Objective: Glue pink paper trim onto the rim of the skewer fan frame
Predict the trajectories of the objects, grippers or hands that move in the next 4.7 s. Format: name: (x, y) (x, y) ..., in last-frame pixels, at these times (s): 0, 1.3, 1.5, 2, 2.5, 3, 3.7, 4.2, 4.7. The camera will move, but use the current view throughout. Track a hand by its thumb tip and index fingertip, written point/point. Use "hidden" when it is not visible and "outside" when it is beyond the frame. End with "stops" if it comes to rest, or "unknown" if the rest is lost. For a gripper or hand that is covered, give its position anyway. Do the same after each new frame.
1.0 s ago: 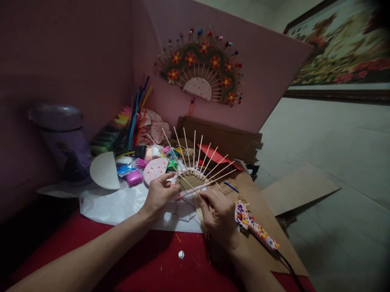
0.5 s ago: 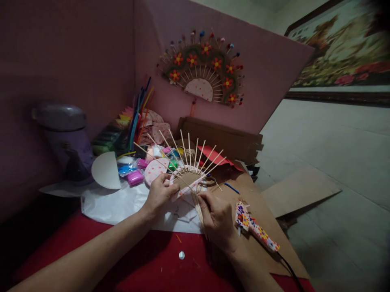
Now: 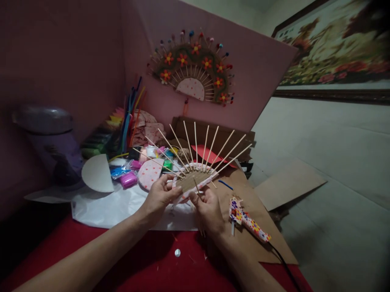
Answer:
cardboard fan frame with skewer ribs: (194, 175) (167, 166) (168, 169) stops
loose wooden skewer: (197, 189) (186, 196) (187, 195) (192, 194) (191, 197) (198, 228) (209, 194) (208, 192) (211, 195)
left hand: (185, 189)/(179, 180) (163, 174)/(158, 173) (162, 173)/(158, 170) (185, 187)/(186, 197) (189, 193)/(187, 204) (182, 185)/(186, 196) (187, 190)/(189, 192) (189, 196)/(190, 201) (188, 192)/(189, 193)
right hand: (191, 191)/(192, 189) (187, 197)/(191, 210) (187, 197)/(191, 209) (189, 194)/(188, 195) (188, 198)/(187, 197) (187, 206)/(188, 208) (192, 192)/(189, 201) (191, 195)/(191, 203) (193, 195)/(189, 196)

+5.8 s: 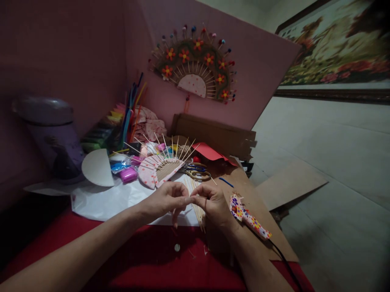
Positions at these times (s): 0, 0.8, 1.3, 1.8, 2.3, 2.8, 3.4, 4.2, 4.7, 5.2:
loose wooden skewer: (200, 197) (207, 186) (200, 185) (191, 183) (188, 186) (189, 191) (185, 187) (186, 182) (184, 187) (188, 185)
left hand: (194, 199)/(188, 202) (189, 187)/(185, 189) (180, 189)/(182, 184) (182, 176)/(180, 175) (179, 174)/(179, 179) (179, 172)/(180, 177) (176, 171)/(174, 176) (179, 162)/(176, 166) (162, 154)/(160, 158) (174, 166)/(179, 173)
right hand: (189, 197)/(192, 199) (195, 186)/(195, 191) (201, 182)/(198, 188) (197, 187)/(195, 193) (194, 188)/(193, 196) (193, 195)/(197, 202) (196, 198)/(190, 199) (190, 188)/(190, 196) (191, 192)/(192, 202) (194, 193)/(194, 202)

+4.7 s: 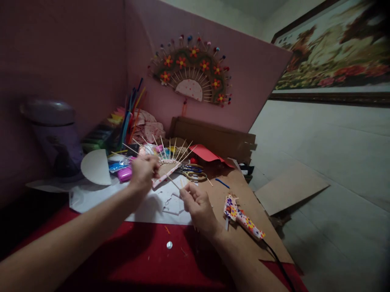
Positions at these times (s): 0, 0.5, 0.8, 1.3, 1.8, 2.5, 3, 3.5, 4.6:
cardboard fan frame with skewer ribs: (166, 167) (166, 167) (166, 167) (166, 167) (166, 167) (166, 167) (166, 167) (162, 167) (174, 176)
loose wooden skewer: (177, 186) (181, 184) (180, 189) (181, 190) (180, 196) (179, 192) (190, 184) hidden (197, 177)
left hand: (158, 154)/(154, 158) (167, 165)/(172, 172) (173, 179)/(173, 187) (174, 187)/(178, 189) (154, 172)/(158, 169) (174, 187)/(173, 191) (141, 171)/(138, 168) (144, 175)/(140, 169) (159, 171)/(163, 174)
right hand: (183, 190)/(184, 200) (186, 191)/(186, 200) (185, 194)/(180, 194) (188, 198)/(180, 196) (181, 197)/(181, 204) (182, 196)/(179, 201) (186, 181)/(185, 190) (167, 163)/(168, 163) (182, 179)/(184, 179)

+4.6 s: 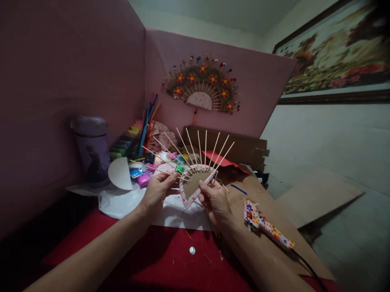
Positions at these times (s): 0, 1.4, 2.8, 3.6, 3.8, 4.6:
left hand: (180, 174)/(182, 176) (181, 176)/(181, 179) (181, 177)/(180, 181) stops

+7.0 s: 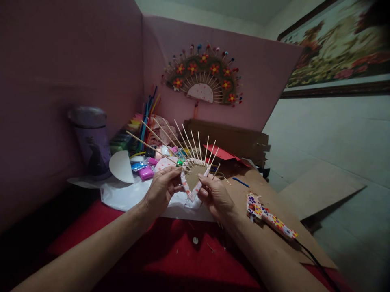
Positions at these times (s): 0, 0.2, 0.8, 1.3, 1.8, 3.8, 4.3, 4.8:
cardboard fan frame with skewer ribs: (193, 172) (194, 171) (200, 163) (190, 161) (183, 150) (201, 160) stops
loose wooden skewer: (216, 173) (216, 173) (218, 174) (221, 169) (207, 182) hidden hidden hidden
floral hot glue gun: (266, 215) (266, 215) (266, 215) (266, 215) (266, 215) hidden (209, 162) (209, 163)
left hand: (183, 171)/(183, 172) (184, 170)/(184, 172) (193, 178)/(193, 176) (186, 170)/(184, 170) (179, 163)/(178, 163) (195, 175)/(195, 178) (197, 176)/(193, 182) (197, 177)/(195, 183)
right hand: (200, 174)/(203, 179) (201, 174)/(203, 178) (203, 172)/(204, 172) (218, 168)/(209, 171) (207, 185)/(204, 185) unknown

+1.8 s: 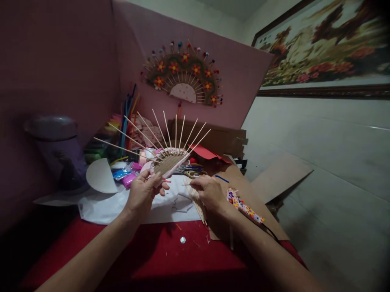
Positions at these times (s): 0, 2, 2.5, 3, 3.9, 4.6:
cardboard fan frame with skewer ribs: (168, 159) (185, 168) stops
floral hot glue gun: (242, 206) hidden (192, 173) stops
left hand: (164, 173)/(163, 172) (180, 184)/(180, 185) (182, 185)/(179, 190) stops

